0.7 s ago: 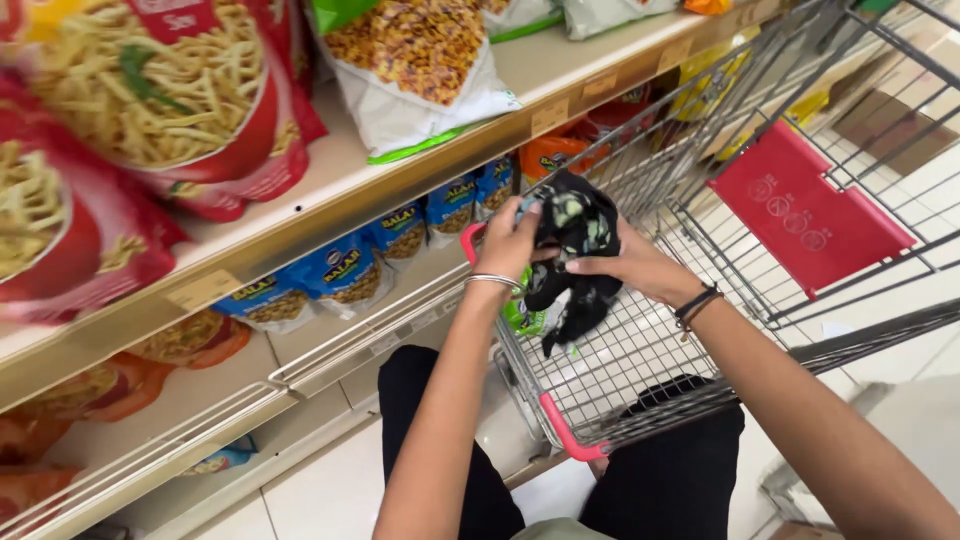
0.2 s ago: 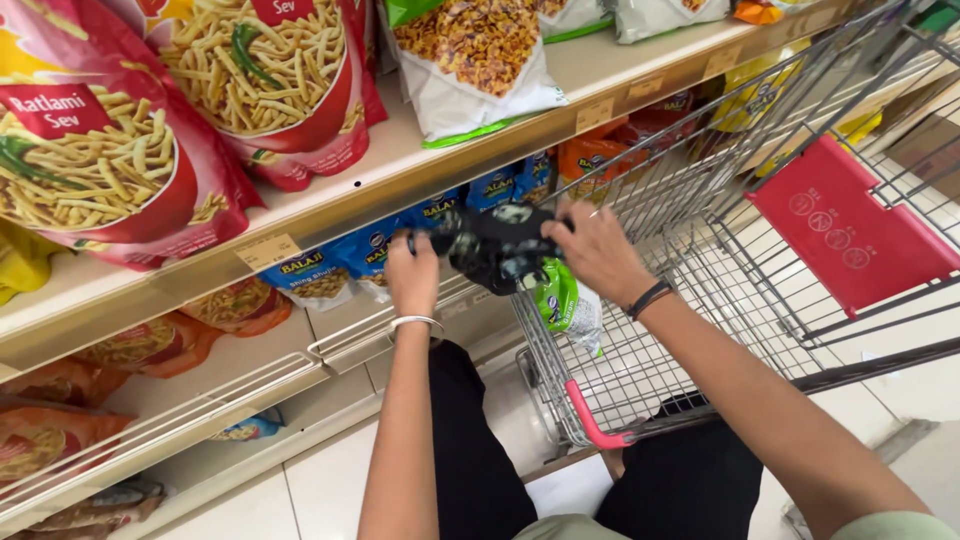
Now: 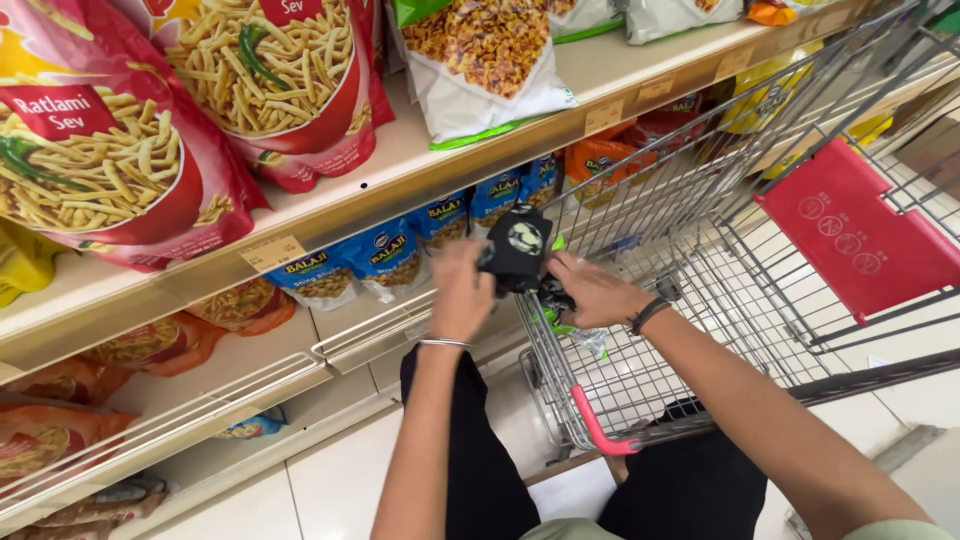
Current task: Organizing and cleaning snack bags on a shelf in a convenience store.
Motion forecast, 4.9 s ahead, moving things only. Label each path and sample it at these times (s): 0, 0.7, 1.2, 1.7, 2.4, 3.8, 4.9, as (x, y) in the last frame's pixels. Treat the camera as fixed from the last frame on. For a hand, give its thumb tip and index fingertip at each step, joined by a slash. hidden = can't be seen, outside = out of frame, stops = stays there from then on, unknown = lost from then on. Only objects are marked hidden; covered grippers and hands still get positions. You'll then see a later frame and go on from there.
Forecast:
black patterned cloth: (519, 252) (526, 247) (542, 257) (493, 266) (511, 276) stops
green Balaji Chana Jor Garam bag: (573, 322) (580, 282) (578, 301) (687, 279) (681, 114) outside outside
green Balaji Chana Jor Garam bag: (477, 36) (477, 36) (477, 36) (477, 36) (477, 36) (477, 36) (449, 13)
left hand: (472, 270)/(467, 245) (541, 276)/(545, 244) (555, 280)/(550, 244) (597, 256)/(588, 231) (671, 210)/(613, 157) (594, 135)/(614, 36) (536, 132)/(527, 31)
right hand: (562, 307)/(548, 267) (554, 325)/(560, 312) (585, 316)/(604, 309) (710, 262)/(706, 254) (706, 189)/(743, 122) (612, 87)/(652, 15) (559, 115)/(577, 28)

